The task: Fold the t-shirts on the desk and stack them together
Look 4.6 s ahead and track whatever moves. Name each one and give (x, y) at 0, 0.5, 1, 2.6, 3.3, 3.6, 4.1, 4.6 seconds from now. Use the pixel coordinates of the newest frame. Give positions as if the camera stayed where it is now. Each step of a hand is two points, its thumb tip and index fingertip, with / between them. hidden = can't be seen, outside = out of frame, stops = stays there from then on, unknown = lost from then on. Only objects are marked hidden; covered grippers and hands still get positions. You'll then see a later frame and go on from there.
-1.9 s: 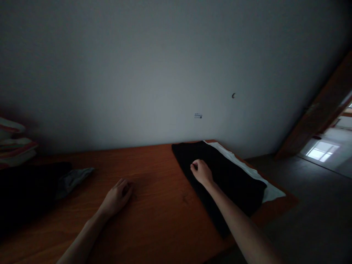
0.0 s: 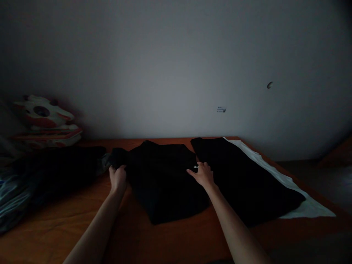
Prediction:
plain black t-shirt: (164, 178) (159, 181) (155, 179) (160, 176) (32, 172) (33, 172) (75, 152) (75, 152)
left hand: (126, 162)/(124, 156) (157, 177)/(159, 170) (95, 166)/(87, 162) (155, 177)/(151, 163) (75, 166)/(45, 155) (61, 177)/(32, 168) (127, 174)/(130, 166) (157, 176)/(160, 170)
right hand: (189, 169)/(195, 164) (171, 170)/(171, 169) (196, 158)/(197, 156) (169, 174)/(172, 164) (169, 173)/(174, 164) (169, 173)/(173, 167) (170, 172)/(172, 168) (174, 168)/(174, 166)

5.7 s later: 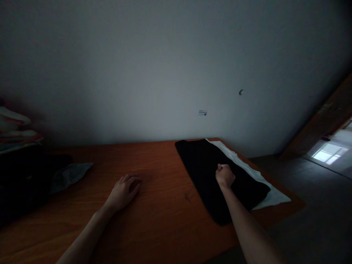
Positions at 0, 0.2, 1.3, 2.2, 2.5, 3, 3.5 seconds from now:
black t-shirt with white trim: (220, 178) (220, 178) (201, 172) (197, 174) (193, 175) (191, 176) (182, 177)
left hand: (139, 184)/(141, 182) (138, 184)/(140, 182) (138, 180)/(137, 176) (143, 189)/(136, 165) (145, 190)/(144, 171) (145, 189)/(144, 172) (147, 192)/(145, 175)
right hand: (220, 166)/(220, 167) (217, 158)/(218, 159) (163, 165)/(161, 164) (158, 167)/(155, 171) (193, 169)/(200, 166) (195, 160)/(195, 162) (194, 160)/(200, 156)

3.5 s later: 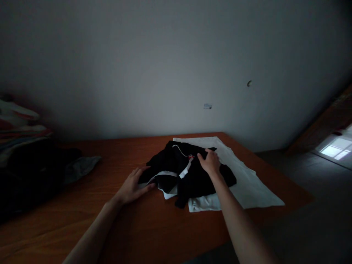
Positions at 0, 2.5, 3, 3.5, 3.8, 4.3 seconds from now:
black t-shirt with white trim: (187, 170) (145, 187) (62, 219) outside outside outside
left hand: (153, 184)/(150, 168) (140, 177)/(141, 163) unknown
right hand: (199, 154)/(204, 150) (155, 175)/(154, 169) (153, 172)/(156, 166) (151, 176)/(153, 172) (150, 175)/(151, 173) (156, 168)/(155, 167)

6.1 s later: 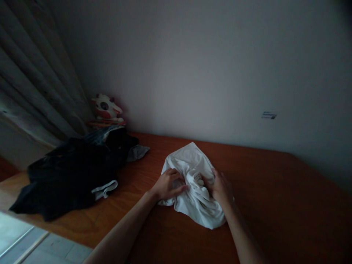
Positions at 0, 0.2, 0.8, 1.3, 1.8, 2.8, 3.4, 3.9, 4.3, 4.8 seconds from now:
white t-shirt: (194, 185) (192, 188) (180, 192) (180, 194) (179, 197) (186, 199) (179, 191) (198, 184) (192, 187) (181, 184)
left hand: (188, 188)/(186, 184) (194, 192)/(188, 183) (175, 165)/(174, 166) (187, 186)/(186, 178) (178, 167)/(185, 172) (176, 166)/(179, 173) (172, 165)/(175, 166) (188, 193)/(187, 166) (180, 172)/(182, 169) (180, 177)/(180, 166)
right hand: (204, 177)/(209, 172) (197, 176)/(198, 180) (194, 183)/(198, 167) (199, 176)/(197, 173) (192, 178)/(196, 178) (212, 167)/(209, 169) (192, 182)/(196, 175) (218, 167)/(206, 168) (211, 167)/(203, 168) (226, 166)/(210, 165)

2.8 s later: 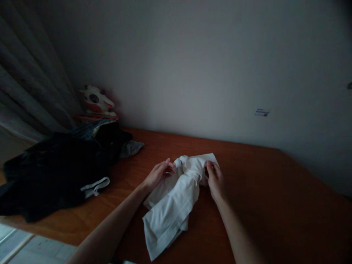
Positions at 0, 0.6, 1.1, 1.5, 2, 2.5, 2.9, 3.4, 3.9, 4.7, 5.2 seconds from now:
white t-shirt: (180, 194) (173, 187) (192, 180) (187, 183) (175, 180) (136, 125) (139, 145) (139, 145) (139, 145) (137, 144) (146, 146)
left hand: (170, 162)/(174, 169) (166, 161)/(169, 162) (183, 189)/(181, 162) (174, 169)/(177, 165) (174, 173)/(175, 162) (140, 135)/(136, 124) (147, 165)/(151, 159) (159, 178)/(159, 171) (158, 178)/(159, 173) (151, 161)/(150, 150) (150, 159)/(154, 155)
right hand: (207, 162)/(203, 165) (186, 178)/(190, 170) (212, 163)/(200, 164) (205, 163)/(198, 163) (220, 161)/(205, 161) (220, 161)/(207, 162) (206, 164)/(201, 169) (189, 184)/(197, 173) (189, 185)/(198, 174) (194, 172)/(194, 171) (192, 170)/(191, 171)

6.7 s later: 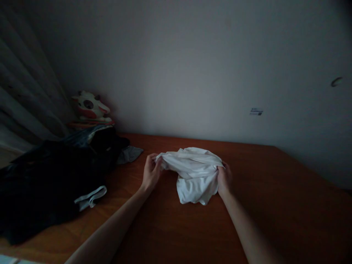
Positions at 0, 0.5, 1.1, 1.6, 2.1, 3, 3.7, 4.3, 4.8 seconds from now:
white t-shirt: (194, 173) (189, 178) (181, 209) (178, 212) (185, 208) (187, 212) (185, 213) (180, 196) (185, 207)
left hand: (161, 158)/(159, 157) (169, 173)/(167, 158) (165, 165)/(165, 159) (168, 165)/(167, 157) (176, 188)/(176, 165) (172, 186)/(178, 192) (181, 182)/(182, 180) (153, 156)/(148, 155) (189, 200)/(194, 201)

